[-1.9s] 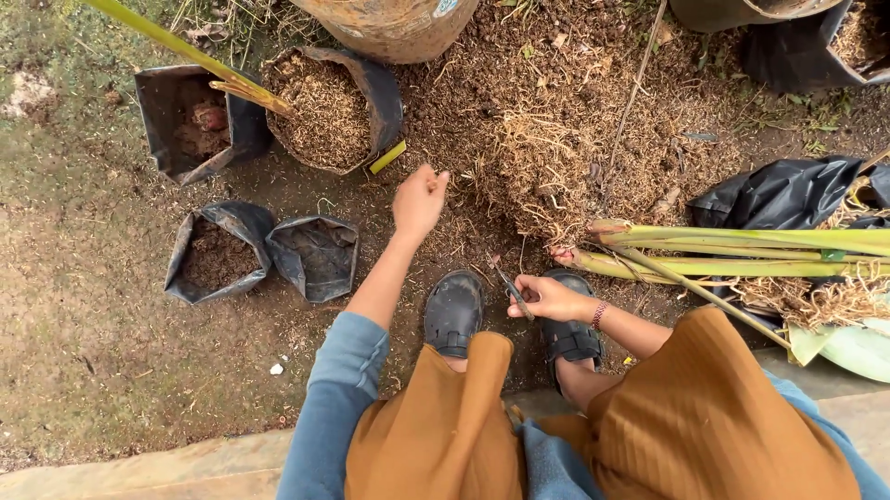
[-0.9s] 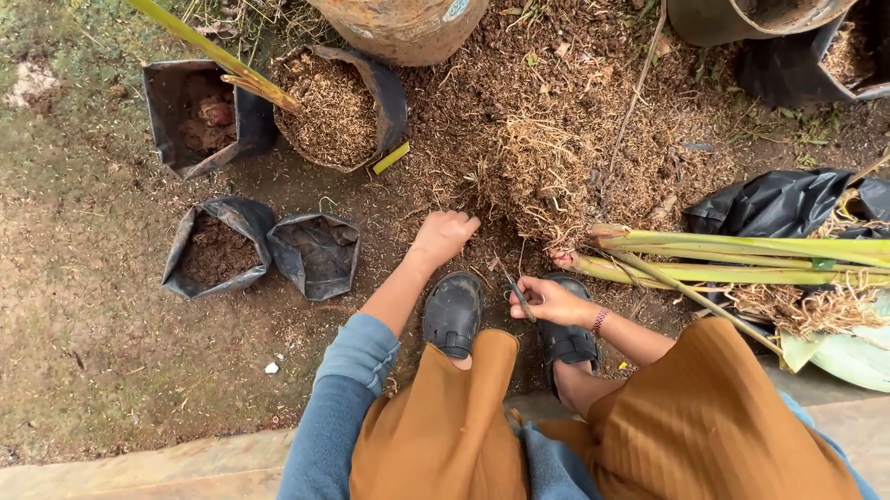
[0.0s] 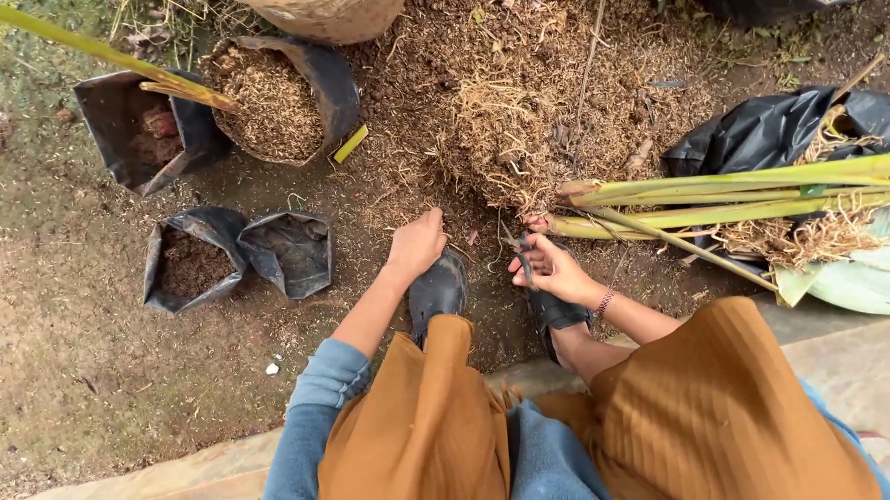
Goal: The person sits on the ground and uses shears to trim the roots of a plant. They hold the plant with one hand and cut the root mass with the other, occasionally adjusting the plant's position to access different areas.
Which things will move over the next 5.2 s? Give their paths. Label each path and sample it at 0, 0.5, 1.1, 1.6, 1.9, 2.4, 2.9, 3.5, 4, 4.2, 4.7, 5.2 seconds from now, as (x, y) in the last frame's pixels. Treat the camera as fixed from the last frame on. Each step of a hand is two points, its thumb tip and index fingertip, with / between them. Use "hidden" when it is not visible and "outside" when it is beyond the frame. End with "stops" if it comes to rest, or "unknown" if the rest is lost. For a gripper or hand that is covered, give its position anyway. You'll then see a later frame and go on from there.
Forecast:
black-handled scissors: (521, 256) (514, 251) (540, 249) (543, 254) (547, 257) (743, 240) outside (763, 197) (763, 245) (738, 315) (683, 352) (561, 217)
handful of root trimmings: (437, 222) (464, 233) (464, 220) (499, 234) (509, 233) (622, 198) outside hidden hidden hidden hidden hidden
left hand: (439, 233)/(434, 222) (461, 245)/(454, 240) (462, 222)/(457, 222) (495, 240)/(502, 233) (500, 232)/(499, 231) (613, 212)/(589, 220) outside/(868, 196) (634, 113)/(611, 102) (480, 236)/(454, 216) (473, 305)/(442, 282) (483, 216)/(466, 193) (428, 229)/(427, 221)
right hand: (515, 281)/(518, 247) (526, 280)/(527, 247) (526, 270)/(537, 243) (529, 279)/(540, 251) (535, 280)/(547, 252) (717, 251)/(763, 240) (882, 267)/outside (726, 212)/(743, 191) (733, 326)/(865, 279) (762, 381)/(886, 348) (717, 402)/(796, 375) (575, 248)/(592, 229)

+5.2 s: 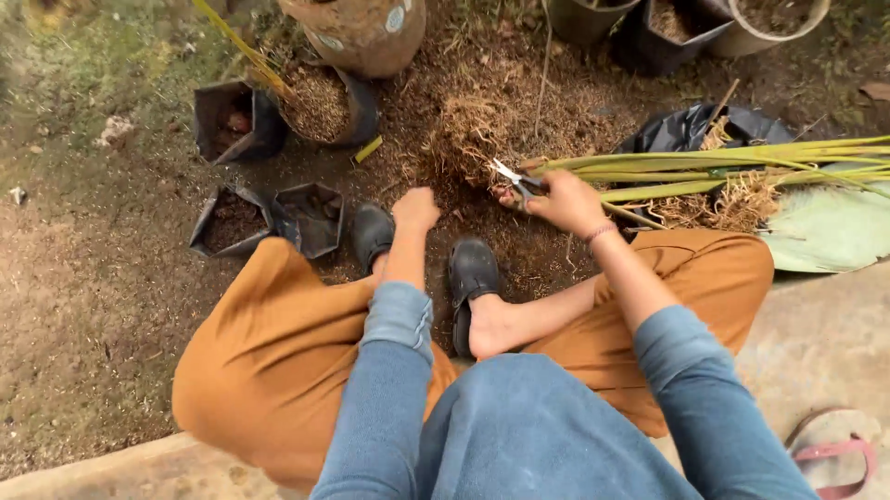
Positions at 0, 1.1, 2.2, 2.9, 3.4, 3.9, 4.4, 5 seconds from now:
black-handled scissors: (517, 181) hidden (527, 202) (568, 159) (681, 179) (681, 188) (687, 194) (718, 213)
long-stalked plant with root ball: (612, 169) (612, 169) (612, 169) (598, 182) (589, 199) (591, 200) (593, 200) (596, 207)
left hand: (425, 208)/(425, 207) (597, 174)/(591, 173) (484, 164)/(476, 169) (515, 168)/(521, 143) (514, 203)/(518, 175) (517, 202)/(522, 183) (518, 203)/(522, 185) (524, 218)/(525, 197)
right hand: (529, 203)/(542, 194) (538, 250)/(555, 241) (532, 223)/(550, 225) (551, 169)/(563, 168) (651, 172)/(672, 192) (645, 163)/(672, 203) (651, 182)/(681, 196) (723, 183)/(710, 186)

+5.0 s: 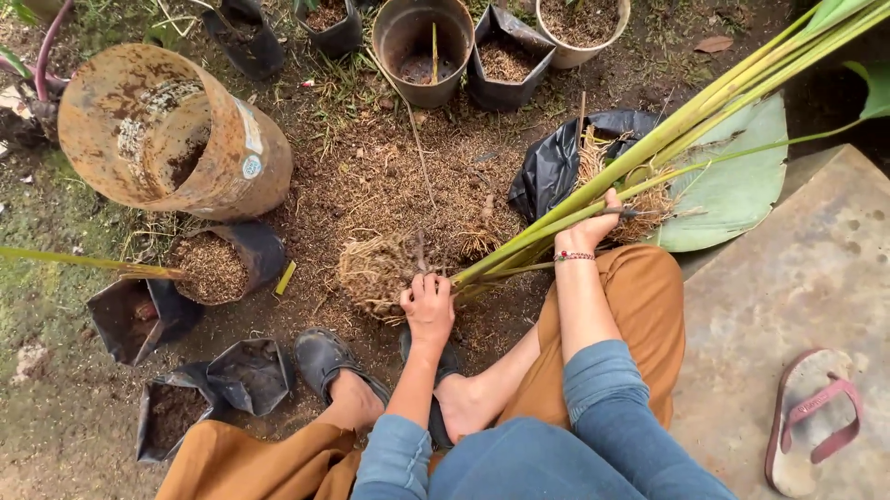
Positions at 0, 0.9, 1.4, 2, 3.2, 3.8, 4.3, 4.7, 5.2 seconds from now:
black-handled scissors: (626, 212) (592, 216) (598, 216) (626, 213) (646, 212) (634, 204) (628, 198) (638, 195) (654, 181)
long-stalked plant with root ball: (521, 243) (487, 243) (498, 219) (493, 227) (484, 230) (483, 229) (489, 238) stops
left hand: (454, 295)/(443, 279) (558, 205)/(553, 178) (595, 171)/(575, 184) (585, 195)/(570, 185) (571, 184)/(564, 172) (573, 182)/(565, 168) (407, 201)/(395, 200) (356, 235)/(304, 261) (348, 280)/(326, 284)
right hand: (615, 188)/(608, 188) (628, 182)/(594, 197) (604, 184)/(564, 184) (628, 181)/(610, 187) (629, 209)/(653, 208) (614, 178)/(625, 195) (636, 167)/(623, 180) (647, 167)/(618, 187) (668, 154)/(636, 167)

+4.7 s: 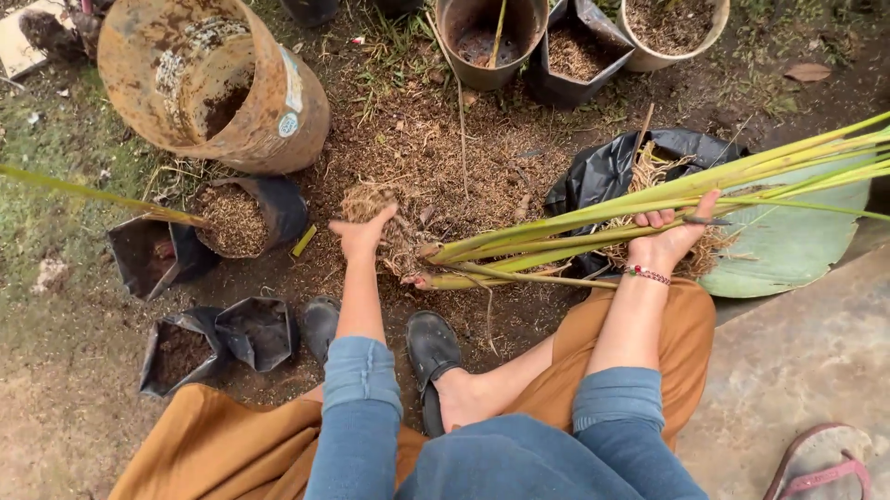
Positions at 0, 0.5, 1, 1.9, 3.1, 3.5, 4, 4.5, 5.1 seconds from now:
black-handled scissors: (706, 221) (735, 214) (742, 204) (728, 186) (759, 192) (741, 198) (704, 203) (477, 262) (426, 334)
long-stalked plant with root ball: (528, 239) (532, 242) (541, 243) (558, 236) (548, 218) (546, 221) (549, 222) (580, 212) (559, 220)
left hand: (391, 204)/(334, 220) (375, 250)/(353, 249) (398, 268)/(375, 265) (396, 262)/(387, 265) (370, 252)/(339, 236) (392, 275)/(356, 269) (401, 263)/(375, 278) (403, 246)/(379, 261) (369, 249)/(362, 265)
right hand: (725, 193)/(685, 207) (762, 188)/(716, 193) (758, 192)/(722, 162) (673, 171)/(739, 165) (706, 164)/(744, 141) (712, 172)/(716, 170) (674, 179)/(721, 187) (452, 284)/(479, 275) (416, 360)/(426, 370)

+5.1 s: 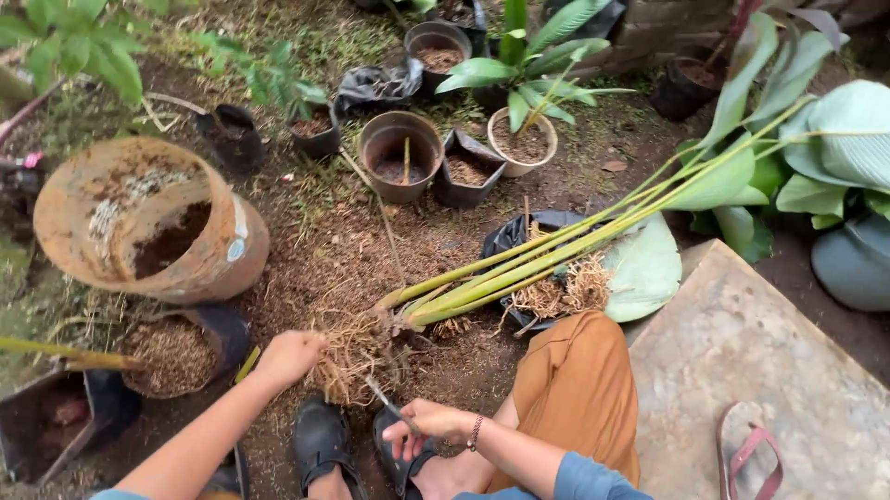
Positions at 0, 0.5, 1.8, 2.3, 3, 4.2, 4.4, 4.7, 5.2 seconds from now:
black-handled scissors: (392, 407) (398, 419) (369, 379) (366, 381) (367, 353) (404, 388) (399, 391) (373, 387) (369, 382)
long-stalked plant with root ball: (480, 281) (457, 300) (472, 281) (474, 284) (474, 287) (424, 295) (424, 300) (415, 301) (390, 309)
left hand: (320, 341)/(312, 361) (342, 356)/(338, 346) (334, 356)/(344, 344) (344, 340)/(349, 340) (346, 301)/(349, 302) (325, 377)/(321, 382) (357, 383)/(329, 385) (344, 396)/(338, 392) (331, 394)/(330, 391)
right hand: (389, 435)/(399, 445) (402, 451)/(413, 462) (363, 413)/(400, 383) (364, 407)/(397, 383) (357, 371)/(395, 367) (405, 419)/(433, 404) (393, 420)/(424, 406) (368, 415)/(400, 398) (364, 403)/(394, 387)

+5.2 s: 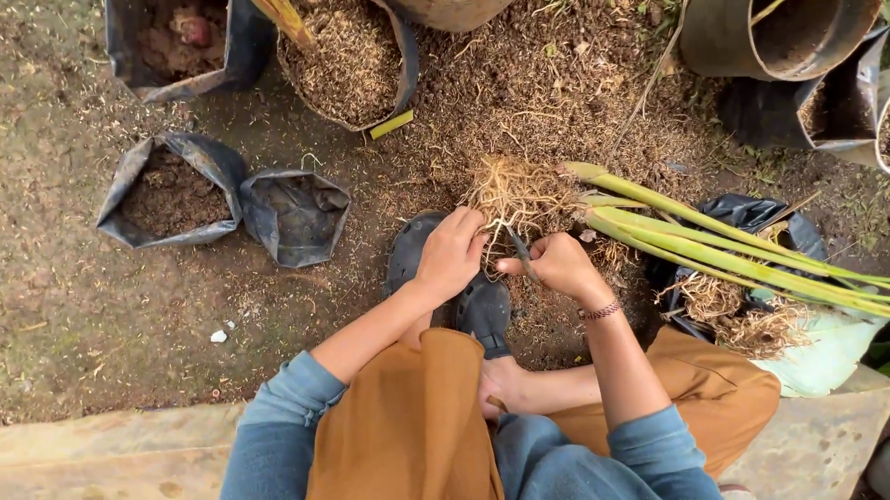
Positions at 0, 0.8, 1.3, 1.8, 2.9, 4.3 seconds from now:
black-handled scissors: (520, 250) (520, 244) (553, 233) (563, 252) (550, 231) (533, 240)
long-stalked plant with root ball: (647, 225) (650, 222) (653, 217) (655, 214) (677, 239) (663, 231)
left hand: (483, 233)/(484, 228) (478, 228)/(478, 230) (442, 201)/(447, 195) (439, 131)/(449, 126) (538, 151)/(521, 153) (480, 224)/(471, 225)
right hand: (501, 266)/(540, 279) (498, 258)/(529, 273) (534, 254)/(539, 261) (533, 275)/(550, 271) (525, 237)/(568, 231) (522, 276)/(566, 267)

